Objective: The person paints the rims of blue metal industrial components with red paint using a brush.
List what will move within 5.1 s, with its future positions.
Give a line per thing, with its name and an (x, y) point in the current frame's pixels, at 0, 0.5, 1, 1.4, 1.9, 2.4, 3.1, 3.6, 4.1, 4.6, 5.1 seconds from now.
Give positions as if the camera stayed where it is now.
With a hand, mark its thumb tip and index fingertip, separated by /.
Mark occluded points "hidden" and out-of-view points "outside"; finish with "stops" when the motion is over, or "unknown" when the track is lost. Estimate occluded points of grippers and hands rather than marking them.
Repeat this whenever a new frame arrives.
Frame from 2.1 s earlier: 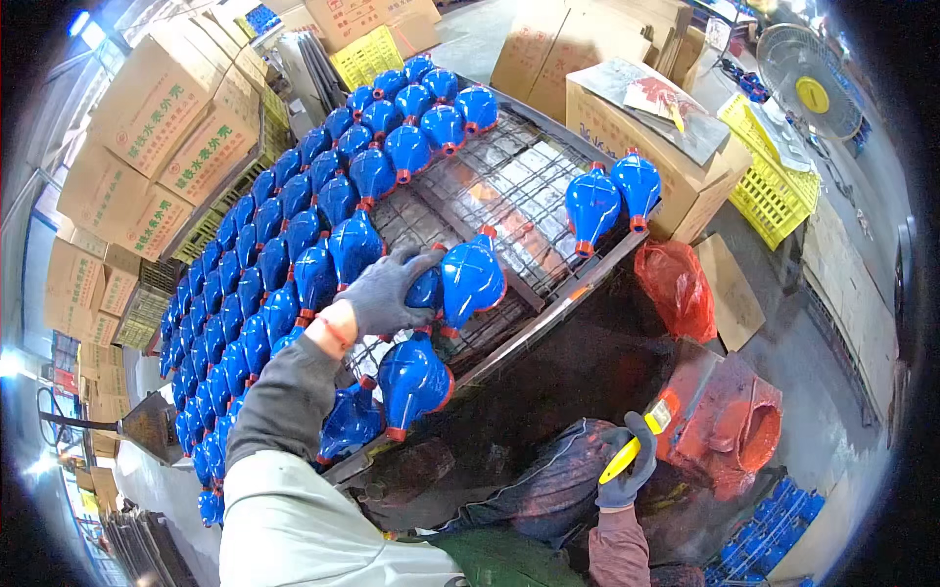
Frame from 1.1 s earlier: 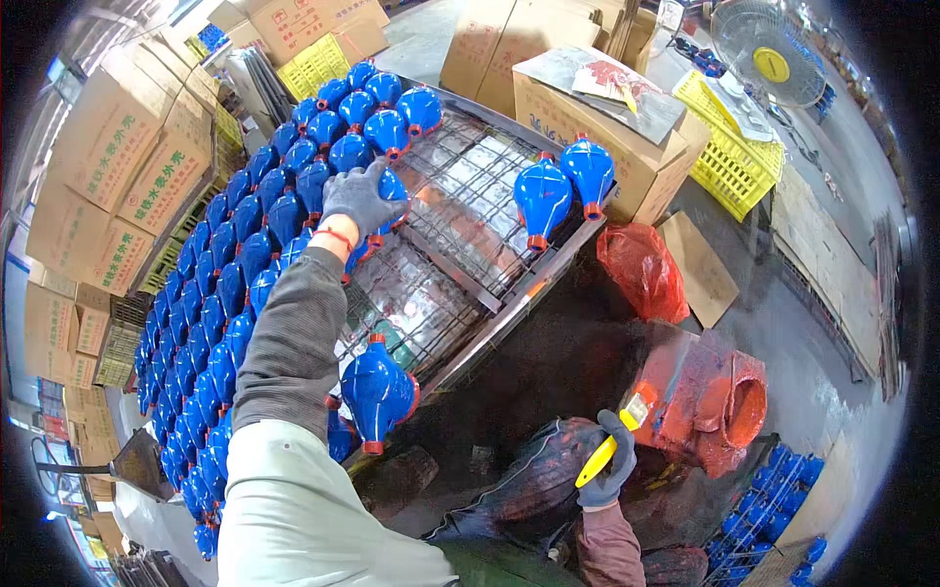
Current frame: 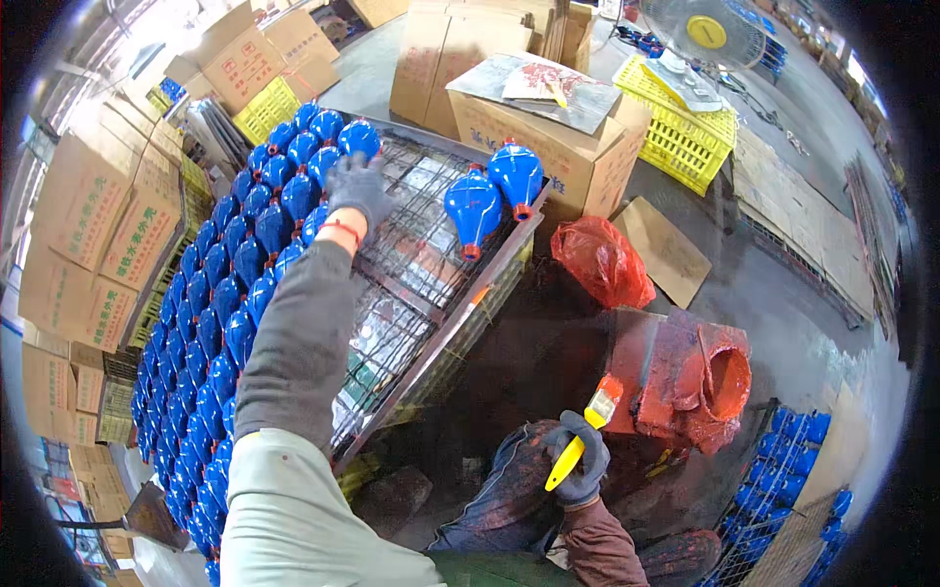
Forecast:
yellow-handled paintbrush: (586, 430) (594, 440) (590, 444) (602, 448) (597, 481) (599, 528) outside outside outside stops
blue metal housing: (473, 208) (419, 264) (404, 286) (392, 303) (377, 325) stops
blue metal housing: (515, 175) (515, 175) (517, 175) (422, 145) (389, 162) stops
blue metal housing: (312, 460) (312, 460) (312, 460) (312, 460) (312, 460) (304, 442) hidden hidden hidden (284, 425) (284, 425)
left hand: (398, 194)/(377, 155) (426, 284)/(413, 221) (532, 180)/(511, 132) (436, 155)/(413, 124) (409, 187)/(397, 154) (314, 476)/(303, 420) (396, 498)/(393, 464) (544, 512)/(554, 486) (588, 547)/(598, 519) (484, 539)/(491, 524) (549, 472)/(560, 457)
right hand: (551, 447)/(565, 420) (563, 450)/(574, 426) (562, 451)/(572, 435) (567, 462)/(580, 444) (565, 489)/(575, 479) (577, 526)/(591, 507) outside outside outside outside outside

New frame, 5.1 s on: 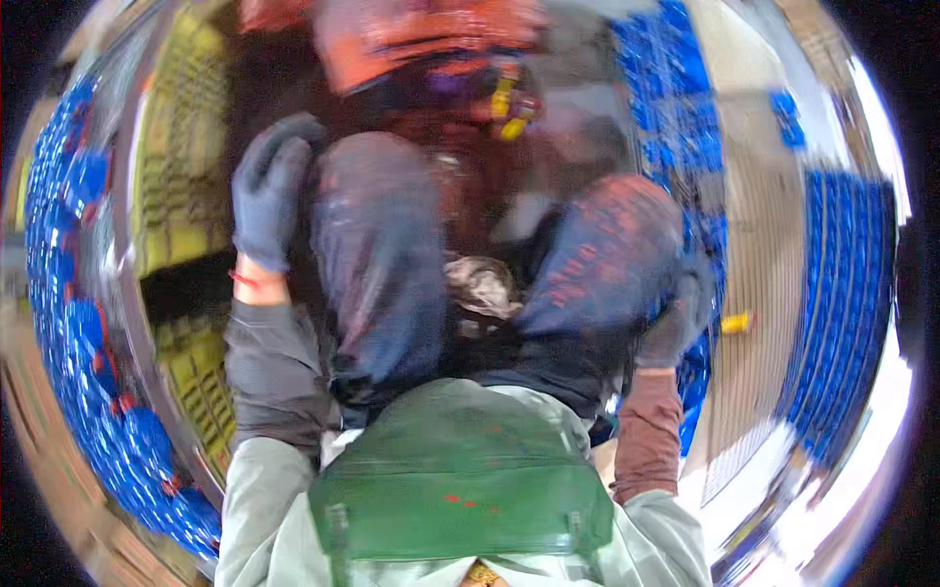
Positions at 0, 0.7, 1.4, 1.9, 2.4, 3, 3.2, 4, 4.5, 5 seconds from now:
white cloth rag: hidden (530, 360) (580, 335) (677, 351) (608, 319) (621, 349) (664, 349) hidden hidden hidden
small plastic bottle: hidden (554, 389) (554, 389) hidden hidden hidden hidden (578, 390) (717, 325) (352, 279)
left hand: (296, 153)/(303, 133) (276, 94)/(290, 98) (239, 116)/(253, 108) (623, 385)/(645, 334) (584, 305)/(585, 279) (602, 335)/(616, 294) (617, 365)/(639, 355) (587, 364)/(607, 352) (662, 394)/(721, 308) (428, 456)/(394, 405)
right hand: (690, 283)/(689, 265) (541, 415)/(545, 407) (589, 352)/(590, 336) (709, 338)/(693, 287) (640, 346)/(645, 312) (627, 357)/(604, 315) (687, 356)/(635, 312) (581, 392)/(597, 387) (756, 336)/(757, 308) (416, 235)/(395, 248)

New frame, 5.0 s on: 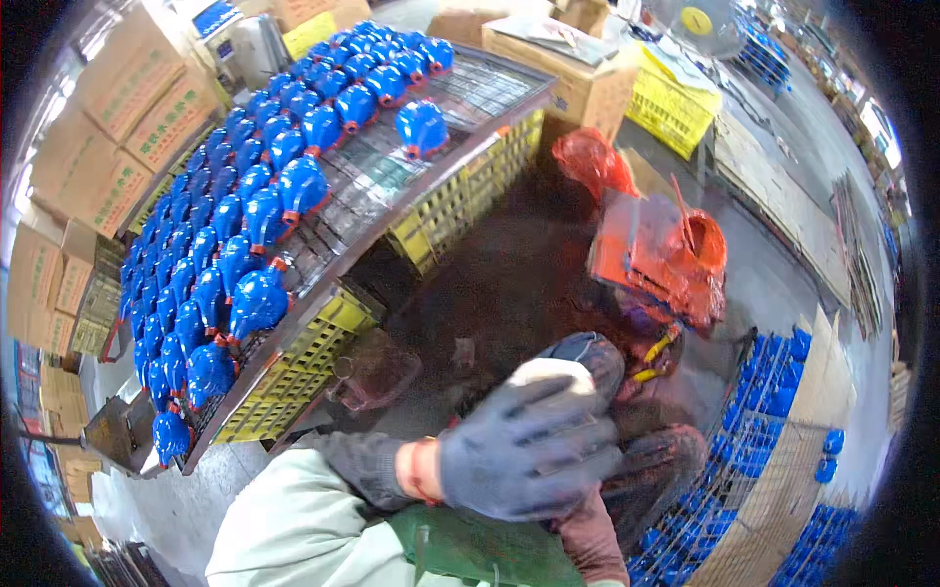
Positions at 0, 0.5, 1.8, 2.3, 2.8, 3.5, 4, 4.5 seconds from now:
white cloth rag: hidden (557, 415) (613, 452) (608, 384) (406, 195) (391, 187) (403, 201) (459, 298)
small plastic bottle: (549, 387) (486, 385) (449, 320) stops
blue metal housing: (421, 128) (421, 128) (418, 132) (373, 177) (380, 189) stops
left hand: (563, 494)/(605, 448) (492, 418)/(494, 349) (434, 134)/(418, 101) (385, 189)/(371, 140) (354, 180)/(365, 167) (362, 182)/(372, 168) (362, 182)/(370, 169) (383, 184)/(368, 166)
right hand: (561, 394)/(540, 390) (484, 399)/(502, 399) (610, 451)/(623, 435) (592, 394)/(599, 377) (418, 224)/(413, 203) (402, 214)/(394, 191) (410, 216)/(401, 197) (462, 309)/(464, 291)

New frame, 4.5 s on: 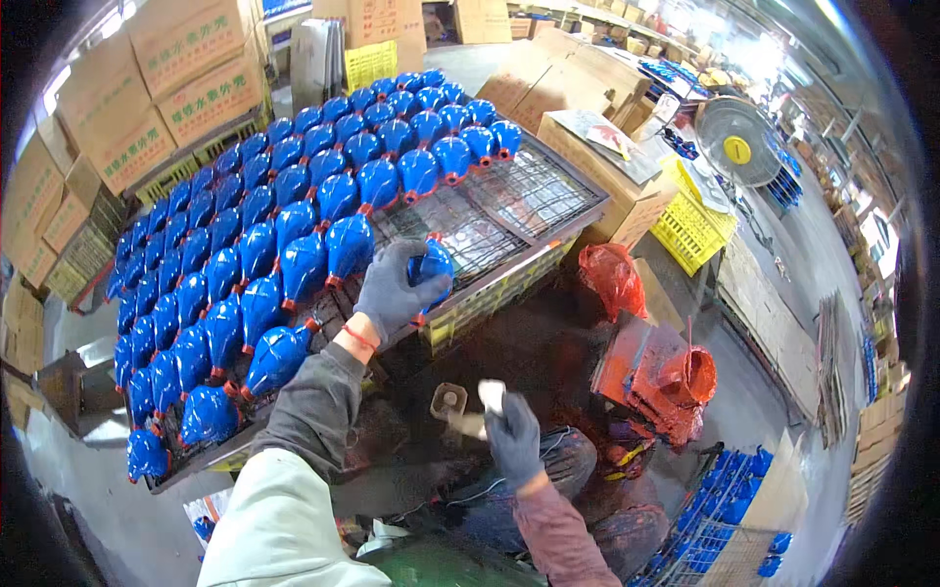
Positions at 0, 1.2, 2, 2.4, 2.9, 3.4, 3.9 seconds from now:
white cloth rag: (485, 404) (548, 503) (577, 527) (576, 501) hidden hidden hidden
blue metal housing: (430, 271) (421, 213) stops
blue metal housing: (278, 357) (300, 345) hidden hidden hidden hidden hidden
left hand: (437, 275)/(424, 248) (298, 375)/(310, 305) (519, 409)/(556, 368) (553, 473)/(567, 461) (439, 387)/(439, 375) (703, 506)/(715, 499) (765, 544)/(771, 531)
right hand: (487, 415)/(490, 397) (576, 505)/(578, 488) (574, 540)/(593, 522) outside/(639, 578) outside outside outside

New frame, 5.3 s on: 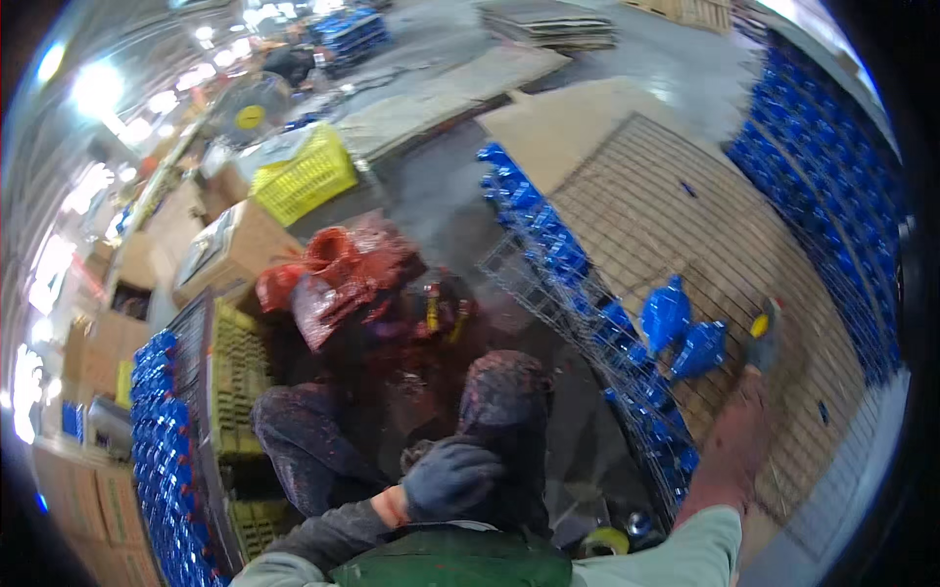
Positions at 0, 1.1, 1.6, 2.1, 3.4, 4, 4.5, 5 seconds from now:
yellow-handled paintbrush: (765, 318) (362, 432) (348, 271) (346, 234) (300, 291) (294, 288) (296, 287) (295, 266)
blue metal housing: (665, 313) (512, 391) (367, 291) (316, 320) (451, 360) (453, 355) (442, 349) (410, 374)
left hand: (488, 485)/(499, 470) (318, 431)/(372, 384) (222, 318)/(247, 285) (197, 350)/(212, 316) (311, 354)/(267, 311) (304, 349)/(272, 306) (235, 319)/(292, 289) (258, 339)/(301, 309)
right hand: (760, 324)/(769, 301) (379, 440)/(394, 425) (364, 264)/(368, 249) (355, 230)/(359, 228) (274, 285)/(309, 271) (268, 287)/(305, 273) (285, 283)/(304, 277) (313, 257)/(326, 257)

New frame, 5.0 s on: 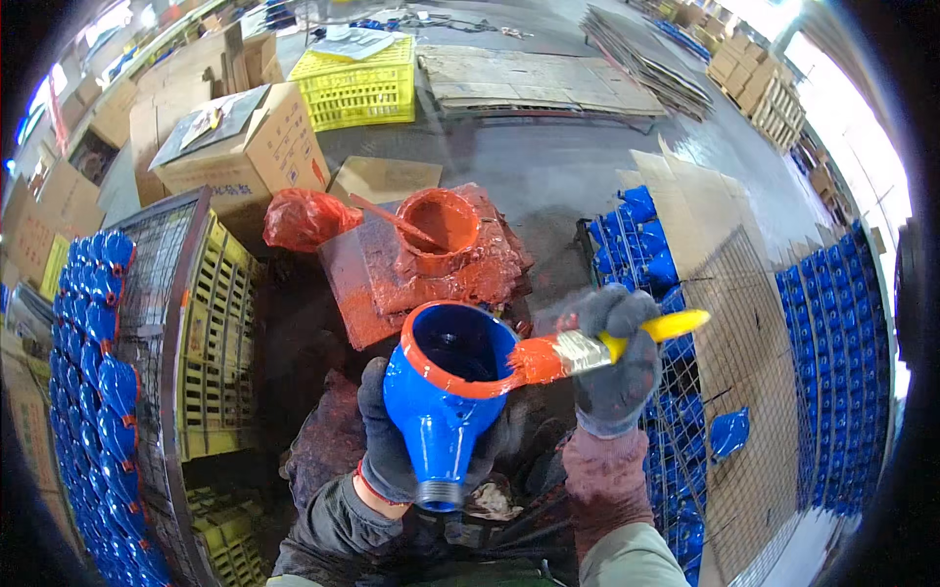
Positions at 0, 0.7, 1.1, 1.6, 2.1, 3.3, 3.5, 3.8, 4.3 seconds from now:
yellow-handled paintbrush: (609, 345) (573, 337) (640, 321) (485, 219) (540, 241) (588, 320) (560, 297) (555, 282) (587, 304)
blue metal housing: (446, 389) (494, 495) (464, 407) (320, 311) (300, 315) (477, 374) (475, 373) (495, 359) (487, 360)
left hand: (346, 368)/(460, 348) (440, 427)/(523, 437) (376, 338)/(474, 327) (241, 317)/(317, 279) (233, 325)/(290, 278) (460, 356)/(476, 334) (412, 338)/(483, 333) (409, 342)/(482, 327) (510, 384)/(480, 323)
right hand: (644, 343)/(609, 322) (614, 319)/(580, 289) (672, 320)/(633, 291) (477, 217)/(481, 215) (544, 227)/(539, 235) (598, 311)/(585, 303) (577, 290)/(544, 282) (573, 282)/(538, 278) (588, 289)/(575, 282)

